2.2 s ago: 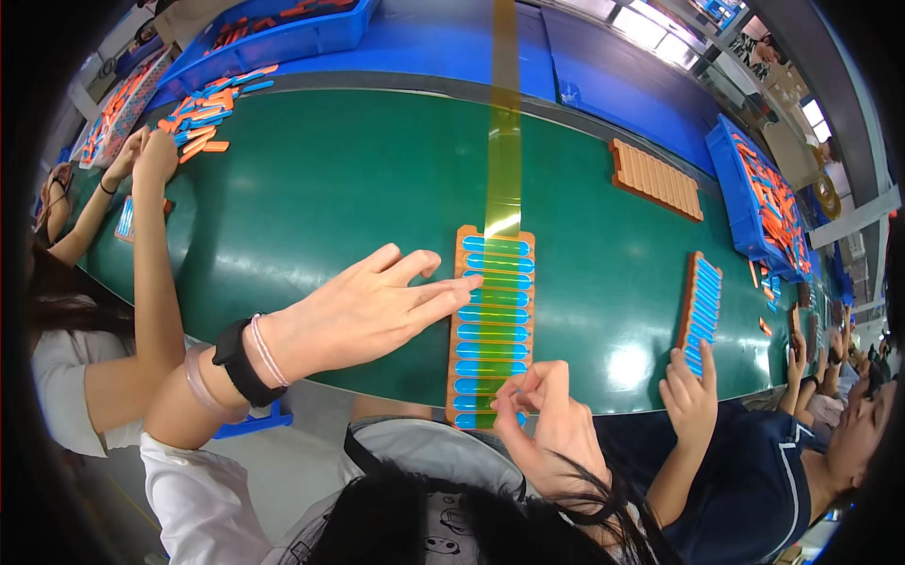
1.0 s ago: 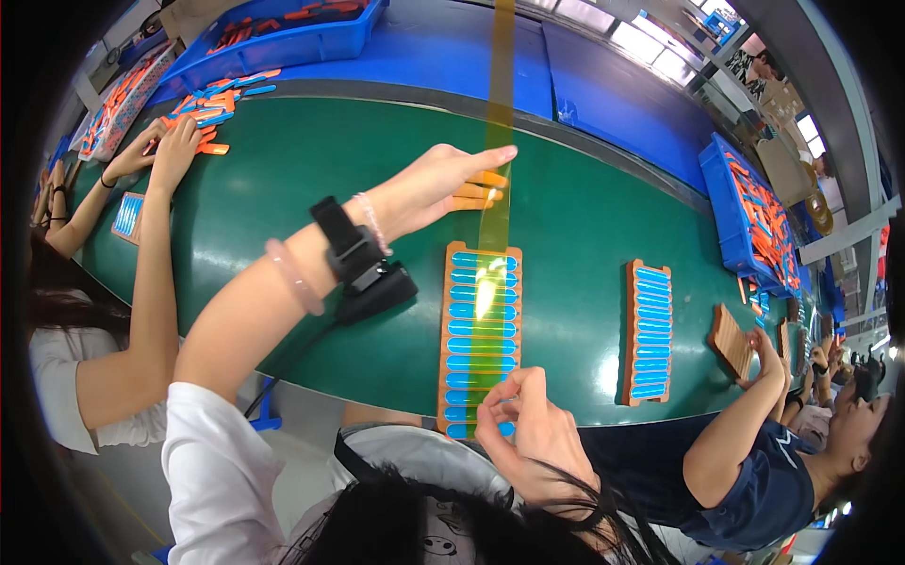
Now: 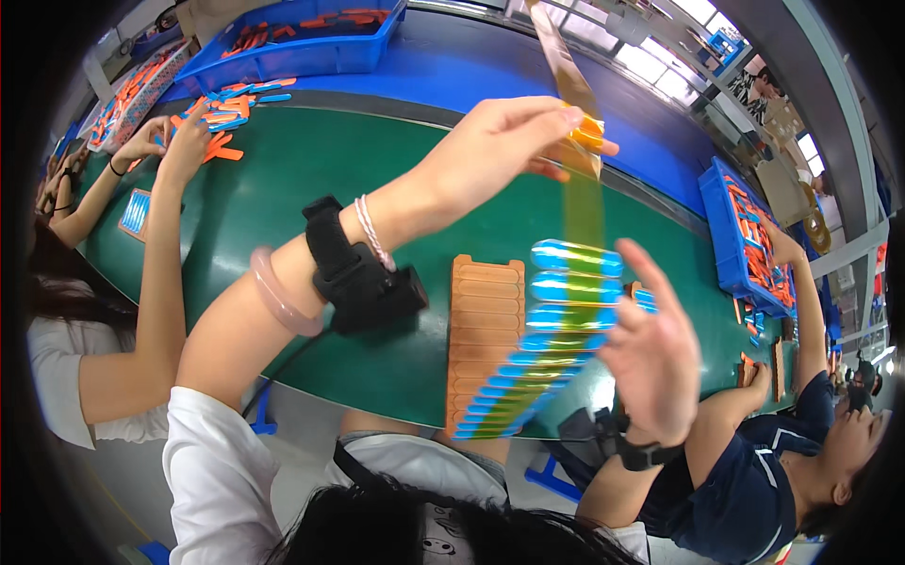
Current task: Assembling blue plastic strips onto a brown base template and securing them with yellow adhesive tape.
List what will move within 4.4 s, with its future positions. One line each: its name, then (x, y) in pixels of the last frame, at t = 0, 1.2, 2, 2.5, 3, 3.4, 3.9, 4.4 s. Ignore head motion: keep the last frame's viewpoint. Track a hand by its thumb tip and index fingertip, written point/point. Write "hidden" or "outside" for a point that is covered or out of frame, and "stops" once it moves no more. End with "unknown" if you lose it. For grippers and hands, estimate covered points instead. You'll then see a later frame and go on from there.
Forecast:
yellow tape with attached blue strips: (563, 325) (496, 353) (484, 345) (500, 420) (534, 459) stops
brown grooved base template: (643, 299) (644, 358) (491, 315) (491, 315) (480, 312) (481, 312) (476, 311) (507, 354)
left hand: (577, 111)/(594, 140) (511, 279)/(496, 254) (490, 280)/(495, 281) (481, 431)/(479, 421) (467, 430)/(467, 415) (457, 429)/(472, 407) (478, 428)/(507, 386) (478, 414)/(473, 329)
right hand: (657, 321)/(627, 250) (630, 421)/(683, 377) (530, 338)/(534, 310) (509, 429)/(503, 422) (540, 464)/(544, 459) (540, 465)/(542, 459) (540, 465)/(540, 459) (534, 469)/(536, 460)

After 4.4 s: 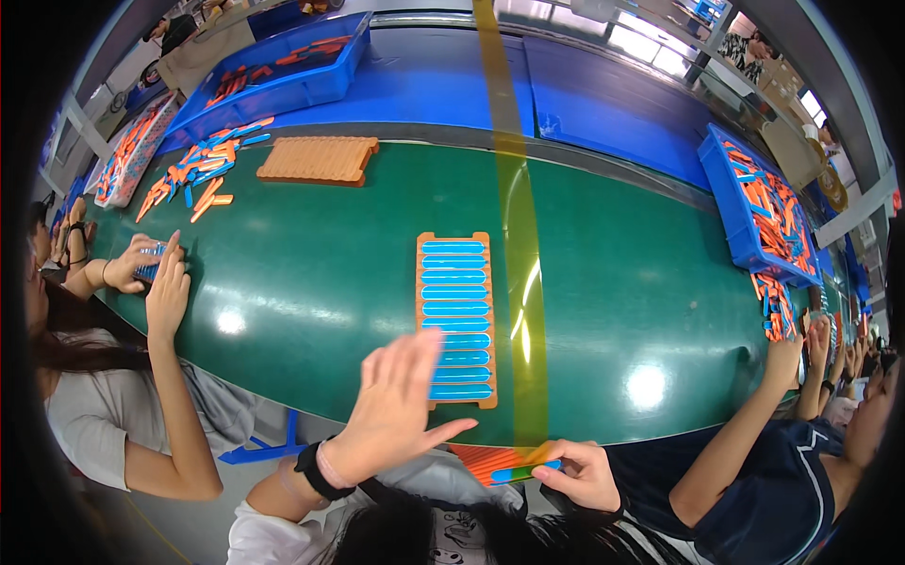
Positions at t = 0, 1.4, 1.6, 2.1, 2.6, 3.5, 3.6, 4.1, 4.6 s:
yellow tape with attached blue strips: (527, 466) (495, 383) (493, 385) (491, 364) (488, 359) (495, 354) (495, 353) (498, 356) (505, 353)
left hand: (463, 422)/(440, 337) (442, 459)/(473, 453) (438, 453)/(475, 448) (435, 451)/(471, 437) (436, 454)/(470, 439) (468, 274)/(465, 222) (503, 196)/(472, 178) (524, 192)/(527, 205) (520, 138)/(550, 165)
right hand: (530, 476)/(532, 467) (505, 450)/(533, 448) (506, 455)/(535, 451) (502, 432)/(537, 416) (503, 431)/(523, 415) (505, 436)/(522, 419) (500, 433)/(522, 416) (494, 372)/(520, 351) (544, 263)/(565, 243)

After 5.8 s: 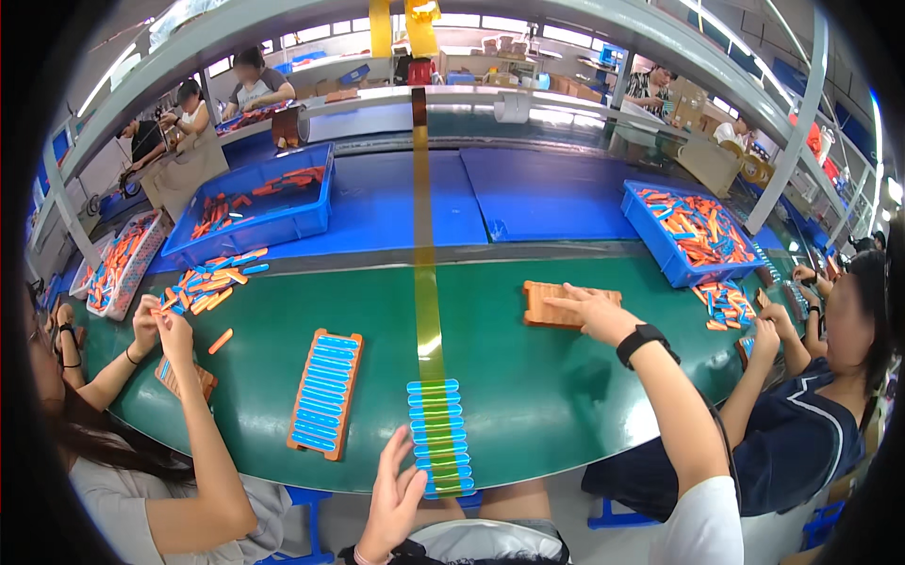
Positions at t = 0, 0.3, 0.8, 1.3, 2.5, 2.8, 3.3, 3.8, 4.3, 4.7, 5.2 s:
yellow tape with attached blue strips: (440, 431) (440, 431) (440, 431) (440, 431) (440, 431) (441, 432) (462, 424) (501, 510) (479, 447) (480, 446) (473, 431)
brown grooved base template: (570, 305) (611, 278) (591, 274) stops
brown grooved base template: (325, 394) (325, 394) (325, 394) (325, 394) (325, 394) (328, 399) (409, 400) (438, 424) (465, 424) stops
left hand: (422, 475)/(400, 431) (393, 523)/(407, 522) (391, 533)/(389, 523) (256, 478)/(259, 469) (324, 455)/(277, 402) (317, 449)/(303, 413) (409, 462)/(384, 425) (442, 493)/(413, 448) (456, 511)/(435, 457) (451, 511)/(466, 508) (437, 507)/(463, 488)
right hand: (595, 324)/(550, 300) (616, 306)/(587, 284) (584, 490)/(583, 492) (587, 514)/(586, 514) (453, 363)/(475, 337) (431, 366)/(436, 375) (483, 362)/(471, 372) (492, 507)/(495, 496) (501, 493)/(523, 484) (501, 493)/(524, 486) (488, 468)/(503, 449)

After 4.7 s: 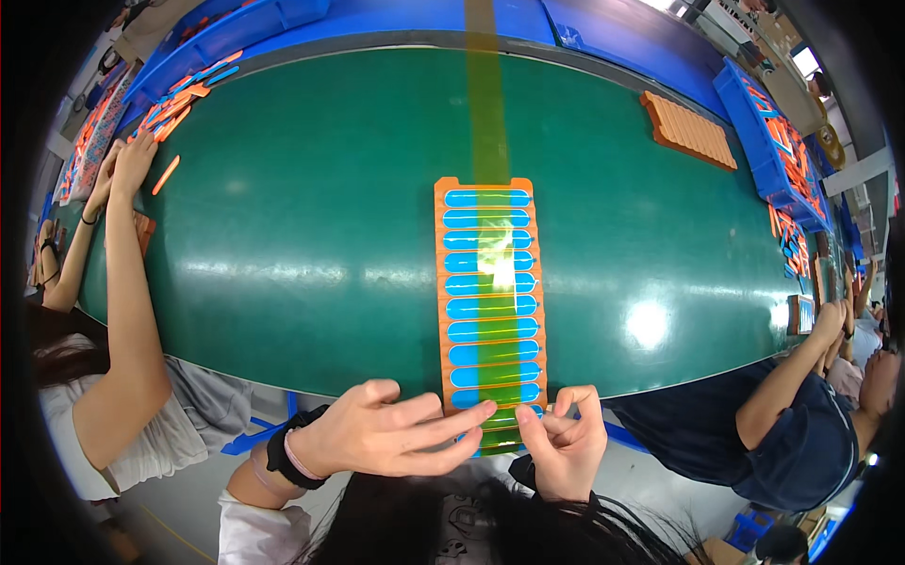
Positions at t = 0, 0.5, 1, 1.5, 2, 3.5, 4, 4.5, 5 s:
yellow tape with attached blue strips: (498, 325) (496, 305) (495, 288) (502, 285) (501, 292) (500, 285) (569, 278) (524, 299) (524, 299)
brown grooved base template: (489, 294) (489, 294) (489, 294) (489, 294) (489, 294) (489, 294) (483, 301) (338, 97) (320, 78)
left hand: (444, 430)/(468, 434) (425, 427)/(469, 405) (490, 78)/(488, 101) (497, 104)/(500, 114) (492, 102)/(505, 114) (494, 65)/(515, 83) (434, 247)/(500, 230) (303, 145)/(332, 76) (647, 451)/(649, 369)
right hand: (519, 412)/(553, 406) (516, 383)/(547, 356) (500, 381)/(530, 354) (491, 174)/(519, 159) (517, 199)/(542, 186) (545, 152)/(552, 150) (675, 198)/(626, 151) (658, 319)/(658, 266) (787, 317)/(797, 257)

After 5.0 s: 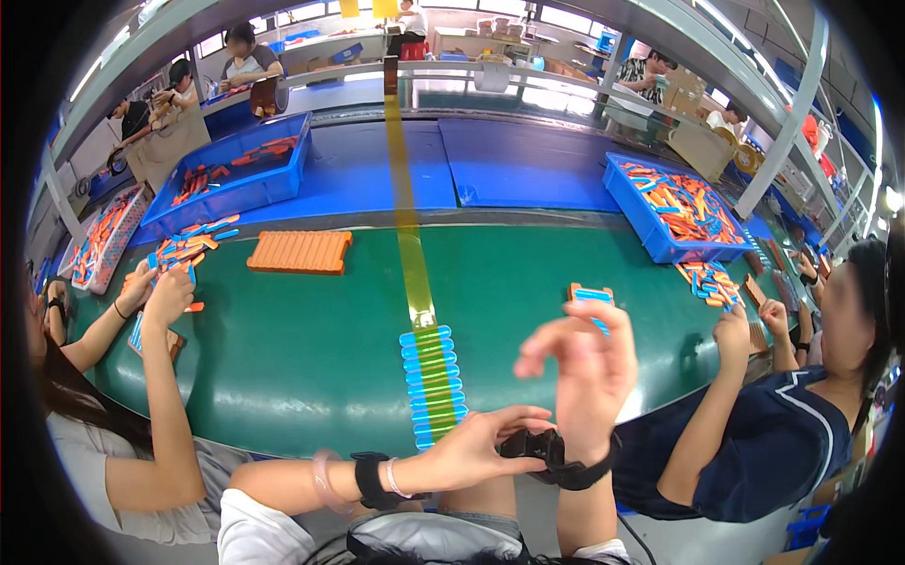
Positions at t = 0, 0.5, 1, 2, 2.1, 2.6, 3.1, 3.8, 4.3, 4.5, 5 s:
yellow tape with attached blue strips: (434, 381) (434, 381) (411, 382) (441, 448) (446, 474) (459, 464) (454, 416) (440, 400) (444, 395) (438, 388) (430, 386)
brown grooved base template: (593, 314) (593, 314) (537, 372) (419, 361) (419, 361) (422, 375) (429, 386) stops
left hand: (548, 470)/(544, 418) (403, 356)/(390, 326) (376, 328)/(379, 330) (433, 461)/(432, 455) (437, 484)/(436, 477) (428, 462)/(403, 413) (420, 482)/(403, 434) (416, 479)/(407, 485) (417, 483)/(417, 483) (423, 493)/(421, 490) (413, 257)/(416, 268)
right hand: (565, 342)/(560, 306) (621, 376)/(646, 343) (541, 439)/(580, 374) (449, 455)/(445, 451) (454, 481)/(453, 478) (470, 469)/(484, 452) (474, 466)/(498, 458) (500, 449)/(525, 442) (466, 427)/(491, 410) (448, 432)/(465, 414) (440, 437)/(454, 415)

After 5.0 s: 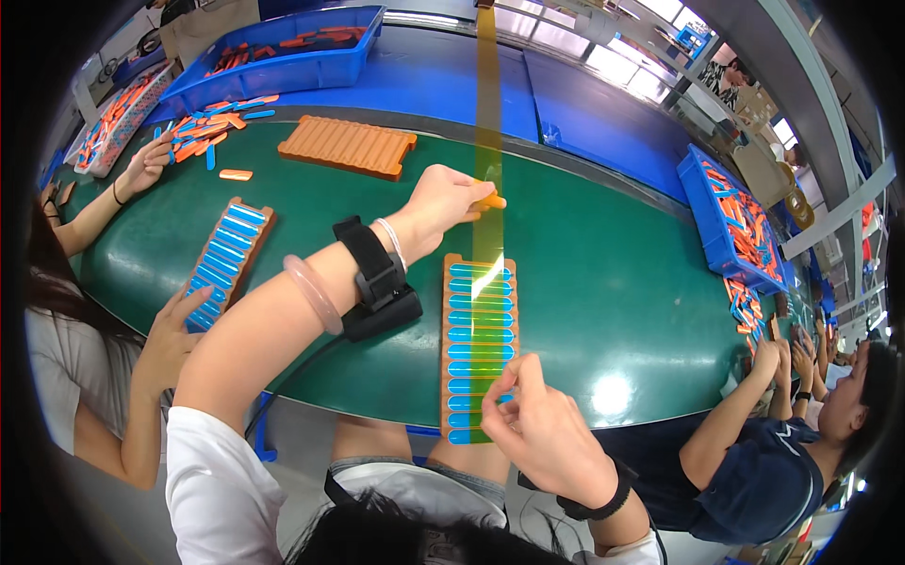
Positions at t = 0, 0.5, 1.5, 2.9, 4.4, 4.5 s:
yellow tape with attached blue strips: (486, 343) (491, 347) (417, 340) (494, 328) (477, 369) (476, 370)
brown grooved base template: (226, 264) (226, 264) (226, 264) (438, 309) (475, 348) (475, 348)
brown grooved base template: (479, 346) (479, 346) (495, 352) (639, 214) stops
left hand: (496, 185)/(490, 198) (499, 219)/(494, 227) (363, 319)/(362, 263) (415, 391)/(400, 339) (428, 448)/(430, 453) (426, 448)/(430, 452)
right hand: (488, 408)/(510, 386) (490, 242)/(513, 235) (463, 367)/(504, 290) (542, 241)/(527, 252) (493, 438)/(521, 434) (493, 440)/(521, 434)

